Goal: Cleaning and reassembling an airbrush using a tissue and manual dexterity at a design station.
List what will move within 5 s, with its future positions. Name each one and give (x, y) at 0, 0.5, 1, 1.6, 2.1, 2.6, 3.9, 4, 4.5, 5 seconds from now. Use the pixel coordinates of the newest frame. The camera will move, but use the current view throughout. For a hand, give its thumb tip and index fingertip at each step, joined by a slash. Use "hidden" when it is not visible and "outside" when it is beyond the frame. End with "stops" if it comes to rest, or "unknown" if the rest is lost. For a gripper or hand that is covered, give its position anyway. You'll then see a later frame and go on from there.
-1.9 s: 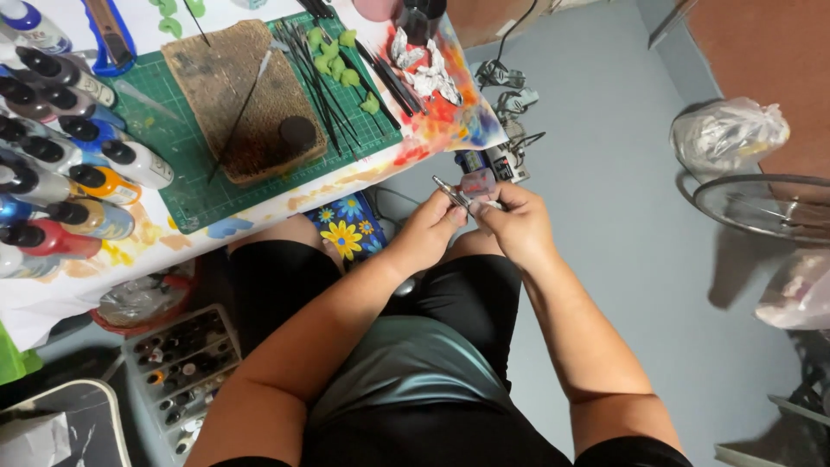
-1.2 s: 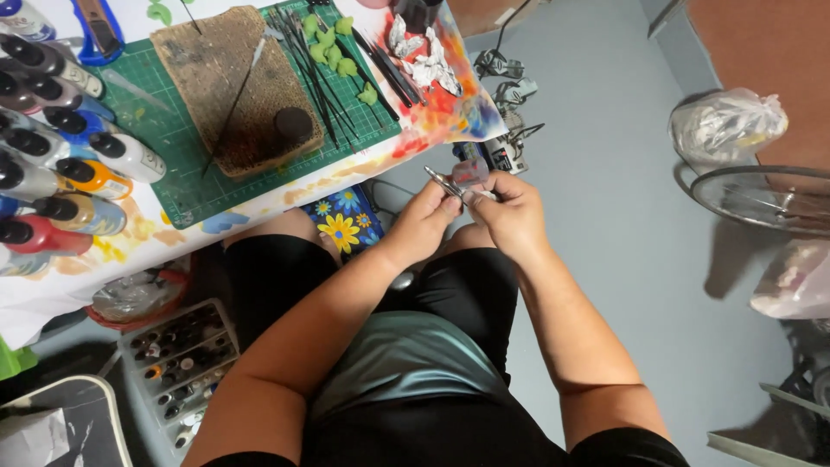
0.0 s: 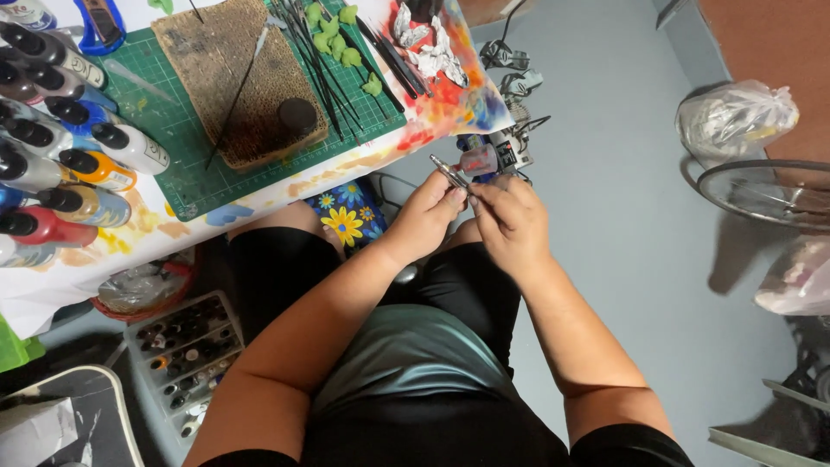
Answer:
left hand: (462, 186)/(469, 190) (460, 183)/(465, 188) (458, 185)/(461, 198) (471, 188)/(479, 197) (467, 189)/(475, 192) (462, 193)/(470, 194) (451, 185)/(461, 186) (451, 178)/(463, 173) (457, 175)/(465, 183) (456, 180)/(461, 187)
right hand: (475, 195)/(472, 187) (478, 194)/(474, 181) (477, 194)/(471, 189) (475, 192)/(478, 198) (474, 192)/(476, 191) (474, 193)/(470, 188) (467, 184)/(469, 182) (461, 181)/(464, 180) (473, 191)/(482, 188) (472, 193)/(485, 203)

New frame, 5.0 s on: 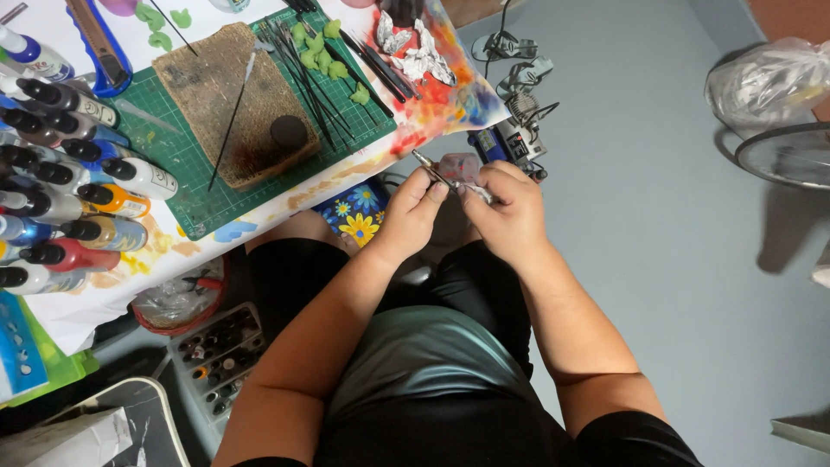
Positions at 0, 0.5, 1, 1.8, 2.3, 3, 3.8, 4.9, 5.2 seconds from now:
silver airbrush with paint cup: (441, 174) (444, 175) (449, 173) (441, 189) (439, 204) (449, 212) (448, 183) (422, 120) (341, 6)
small white tissue: (479, 192) (486, 194) (485, 190) (510, 207) (515, 209) (524, 207) (520, 207) (524, 208) (510, 196)
left hand: (446, 176)/(452, 183) (445, 180)/(450, 187) (449, 181)/(451, 184) (449, 194)/(457, 206) (452, 204)/(458, 216) (465, 208)/(466, 217) (461, 188)/(464, 203) (430, 140)/(442, 155) (355, 15)/(365, 29)
right hand: (465, 188)/(479, 197) (470, 187)/(483, 198) (468, 181)/(471, 189) (513, 194)/(508, 195) (518, 198)/(512, 197) (526, 197)/(521, 198) (521, 198)/(518, 195) (530, 196)/(526, 193) (516, 187)/(514, 186)

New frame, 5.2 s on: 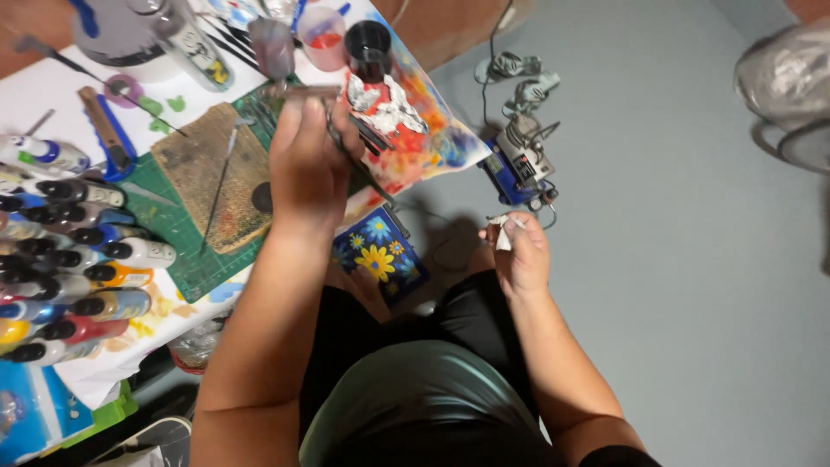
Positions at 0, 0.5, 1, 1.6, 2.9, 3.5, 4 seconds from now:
silver airbrush with paint cup: (301, 91) outside (360, 3) (361, 12) (333, 1) (328, 10) (348, 53)
small white tissue: (502, 232) (478, 238) (477, 236) (475, 239) (475, 236) (475, 237) (485, 233)
left hand: (314, 96)/(326, 106) (351, 9)/(337, 29) (356, 21)/(344, 43) (356, 31)/(344, 51) (335, 22)/(351, 34) (326, 23)/(332, 36) (349, 73)/(352, 92)
right hand: (507, 223)/(506, 222) (479, 230)/(478, 234) (481, 228)/(480, 230) (477, 230)/(477, 235) (477, 229)/(476, 228) (477, 230)/(475, 227) (490, 223)/(488, 222)

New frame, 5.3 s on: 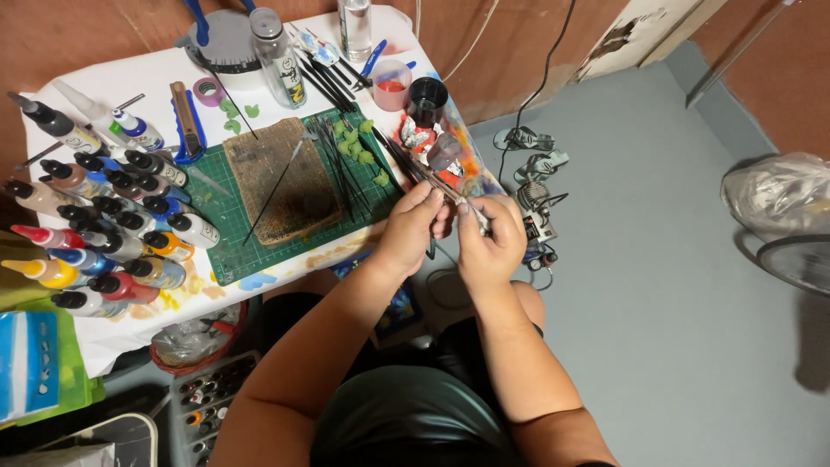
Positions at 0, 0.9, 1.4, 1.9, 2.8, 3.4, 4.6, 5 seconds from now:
silver airbrush with paint cup: (438, 182) (449, 193) (450, 198) (449, 194) (453, 196) (444, 190) (437, 195) (408, 171)
small white tissue: (477, 217) (481, 232) (480, 239) (476, 224) (477, 220) (470, 213) (469, 231) (482, 228)
left hand: (439, 194)/(449, 190) (451, 201)/(455, 215) (448, 206)/(454, 222) (449, 207)/(458, 211) (455, 207)/(466, 211) (447, 201)/(458, 207) (444, 196)/(453, 202) (409, 189)/(418, 195)
right hand: (466, 202)/(472, 203) (474, 215)/(479, 207) (474, 219)/(481, 220) (480, 223)/(476, 214) (486, 215)/(480, 208) (477, 212)/(473, 206) (466, 223)/(466, 223) (482, 224)/(482, 223)

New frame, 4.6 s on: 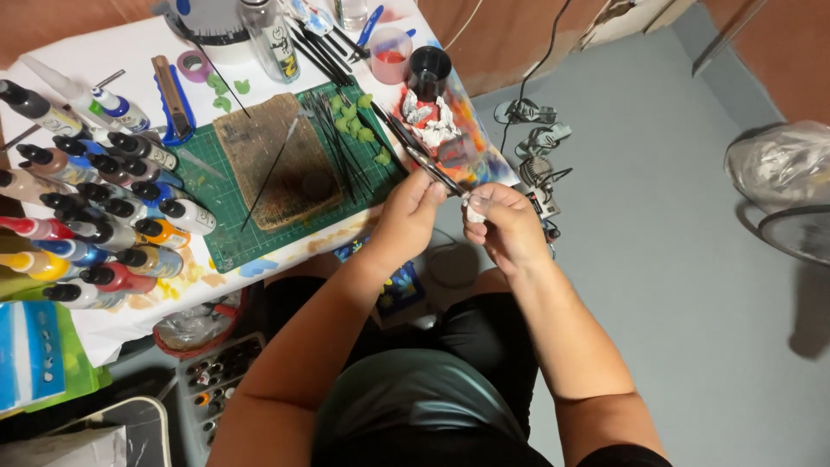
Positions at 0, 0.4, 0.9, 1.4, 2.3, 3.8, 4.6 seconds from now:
silver airbrush with paint cup: (441, 173) (410, 147) (388, 136) (381, 134) (375, 130) (509, 188) (518, 227)
small white tissue: (475, 210) (488, 207) (476, 157) (447, 105) (440, 105) stops
left hand: (449, 173)/(458, 179) (411, 167)/(420, 173) (386, 150)/(398, 159) (378, 151)/(391, 163) (377, 145)/(388, 155) (508, 197)/(517, 209) (513, 227)/(518, 230)
right hand: (472, 201)/(472, 202) (489, 202)/(488, 202) (483, 149)/(485, 145) (453, 106)/(460, 99) (476, 94)/(464, 92) (497, 252)/(493, 246) (495, 255)/(494, 250)

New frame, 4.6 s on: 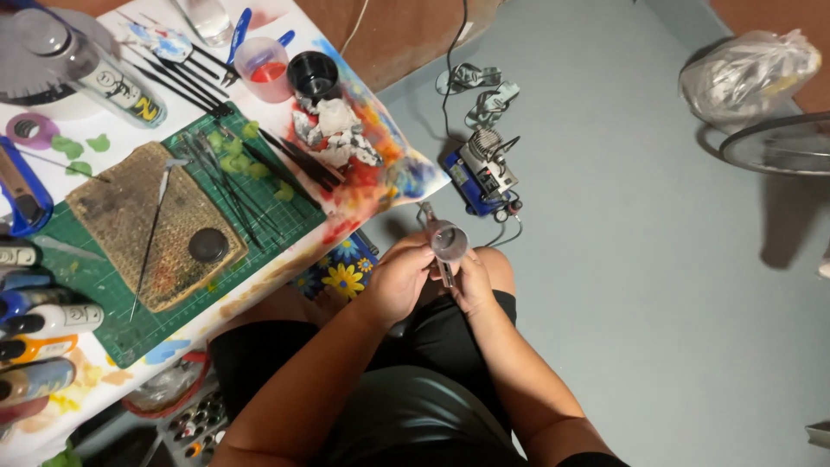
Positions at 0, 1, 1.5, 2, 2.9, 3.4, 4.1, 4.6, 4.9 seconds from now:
silver airbrush with paint cup: (442, 245) (432, 259) (425, 258) (430, 274) (395, 269) (387, 262) (349, 210) (270, 176) (244, 185)
left hand: (437, 247)/(443, 249) (428, 260)/(436, 272) (426, 264)/(447, 269) (458, 267)/(466, 258) (429, 272)/(429, 274) (419, 272)/(422, 277) (367, 231)/(381, 237) (286, 203)/(296, 204) (264, 204)/(278, 205)
right hand: (449, 252)/(446, 247) (453, 247)/(446, 246) (450, 247)/(443, 242) (444, 248)/(436, 243) (449, 251)/(442, 240) (448, 247)/(440, 241) (465, 253)/(465, 256) (425, 199)/(428, 194) (220, 97)/(201, 42)

